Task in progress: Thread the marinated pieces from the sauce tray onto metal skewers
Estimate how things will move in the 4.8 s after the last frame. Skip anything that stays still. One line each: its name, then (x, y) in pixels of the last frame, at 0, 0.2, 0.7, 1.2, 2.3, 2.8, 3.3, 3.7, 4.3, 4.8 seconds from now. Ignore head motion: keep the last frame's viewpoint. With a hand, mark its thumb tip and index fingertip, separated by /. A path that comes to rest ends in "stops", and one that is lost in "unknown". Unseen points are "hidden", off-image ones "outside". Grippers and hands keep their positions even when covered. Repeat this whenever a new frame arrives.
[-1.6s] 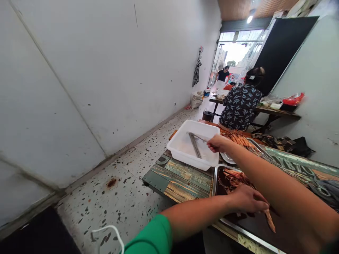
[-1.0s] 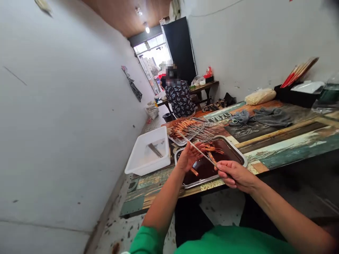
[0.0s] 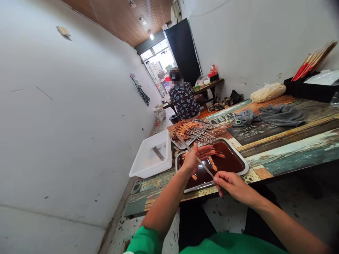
bunch of metal skewers: (201, 163) (202, 161) (211, 157) (222, 163) (259, 169) (257, 159) (255, 150) (253, 164) stops
marinated squid piece: hidden hidden hidden hidden hidden hidden (207, 149) (206, 142) (203, 144) (201, 143)
left hand: (196, 141)/(211, 147) (198, 141)/(213, 147) (194, 143)/(196, 144) (205, 139)/(205, 142) (194, 148)/(197, 146) (210, 150)/(211, 156) (207, 150)/(208, 153) (207, 143)/(208, 142) (203, 145)/(203, 142) (202, 143)/(201, 140)
right hand: (214, 178)/(218, 186) (211, 173)/(209, 176) (219, 164)/(219, 167) (223, 161)/(225, 165) (253, 161)/(249, 164) unknown

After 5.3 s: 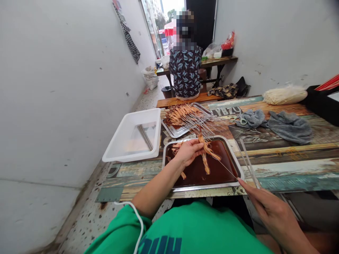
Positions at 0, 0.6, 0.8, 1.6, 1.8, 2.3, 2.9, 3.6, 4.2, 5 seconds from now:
left hand: (205, 144)/(205, 143) (206, 144)/(206, 142) (207, 144)/(207, 143) (208, 144)/(207, 143) (207, 143)/(207, 143) (210, 144)/(210, 144) (212, 145)/(212, 145) (209, 139)/(208, 142) stops

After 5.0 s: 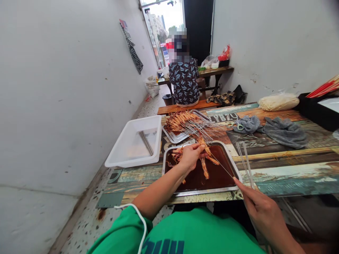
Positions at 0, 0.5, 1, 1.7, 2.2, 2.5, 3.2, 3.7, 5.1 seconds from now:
bunch of metal skewers: (251, 184) (252, 185) (254, 185) (257, 188) (257, 188) (255, 188) (250, 186) (252, 185) (247, 183)
marinated squid piece: (204, 146) (206, 147) (205, 147) (207, 147) (209, 148) (210, 149) (210, 149) (212, 151) (212, 152)
left hand: (208, 145)/(207, 148) (209, 147)/(208, 150) (208, 145)/(207, 148) (210, 147)/(209, 149) (213, 148)/(212, 150) (214, 148)/(213, 151) (209, 144)/(208, 143) stops
right hand: (245, 194)/(234, 179) (245, 196)/(234, 180) (245, 193)/(235, 178) (250, 200)/(239, 183) (249, 199)/(240, 183) (247, 195)/(237, 180) (246, 195)/(237, 181) (246, 196)/(237, 181) (244, 192)/(236, 179)

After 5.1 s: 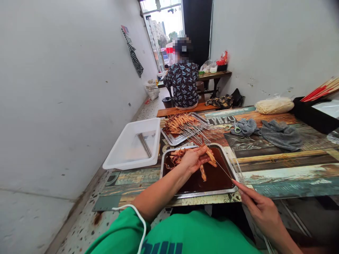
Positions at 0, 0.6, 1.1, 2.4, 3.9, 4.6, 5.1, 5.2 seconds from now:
bunch of metal skewers: (243, 185) (240, 187) (248, 186) (244, 185) (253, 182) (250, 177) (248, 174) (247, 175)
marinated squid piece: (203, 173) (203, 173) (203, 173) (203, 173) (205, 172) (197, 166) stops
left hand: (206, 148)/(208, 149) (207, 148)/(209, 150) (205, 146)/(208, 148) (213, 150)/(213, 151) (208, 171)/(199, 171) (196, 171)/(195, 172) (196, 167)/(196, 167) (196, 166)/(196, 166)
right hand: (240, 193)/(233, 181) (236, 190)/(230, 179) (239, 193)/(232, 179) (238, 188)/(232, 177) (248, 180)/(246, 167) (251, 176)/(250, 178) (249, 174)/(249, 177) (248, 174)/(249, 177)

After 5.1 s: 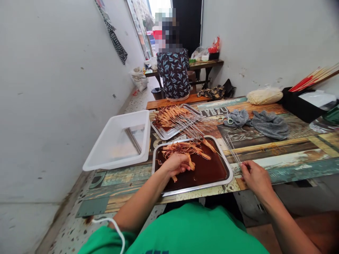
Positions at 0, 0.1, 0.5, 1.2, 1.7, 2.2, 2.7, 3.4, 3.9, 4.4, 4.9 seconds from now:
bunch of metal skewers: (240, 165) (240, 166) (238, 168) (240, 172) (240, 165) (240, 165) (238, 167) (238, 172) stops
marinated squid piece: (190, 162) (190, 162) (195, 162) (203, 161) (202, 160) (201, 157) (201, 147) (201, 138) (203, 140) stops
left hand: (190, 161)/(190, 162) (190, 160)/(190, 160) (195, 159)/(194, 158) (202, 158)/(201, 158) (200, 157)/(200, 156) (201, 157)/(202, 154) (201, 146)/(202, 144) (200, 139)/(200, 136) (202, 140)/(202, 137) (201, 140)/(201, 138) (203, 141)/(203, 140)
right hand: (241, 165)/(241, 168) (241, 165)/(241, 168) (236, 166)/(235, 168) (238, 169)/(236, 170) (239, 167)/(234, 165) (238, 168)/(234, 168) (235, 172)/(228, 162) (232, 176)/(224, 164) (233, 176)/(224, 165) stops

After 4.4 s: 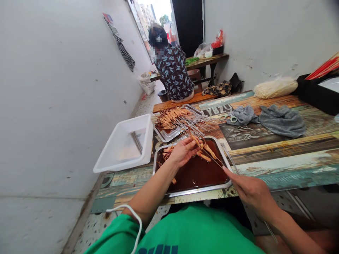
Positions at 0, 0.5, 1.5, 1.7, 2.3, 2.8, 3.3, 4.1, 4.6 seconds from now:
marinated squid piece: (197, 142) (199, 143) (204, 145) (205, 145) (207, 147) stops
single metal skewer: (216, 160) (217, 161) (221, 161) stops
left hand: (197, 142)/(197, 139) (199, 142)/(200, 142) (204, 144)/(205, 144) (207, 146)/(207, 146) (202, 142)/(204, 143) (202, 142)/(201, 140) (201, 143)/(201, 142) (203, 143)/(203, 143) (205, 143)/(205, 144)

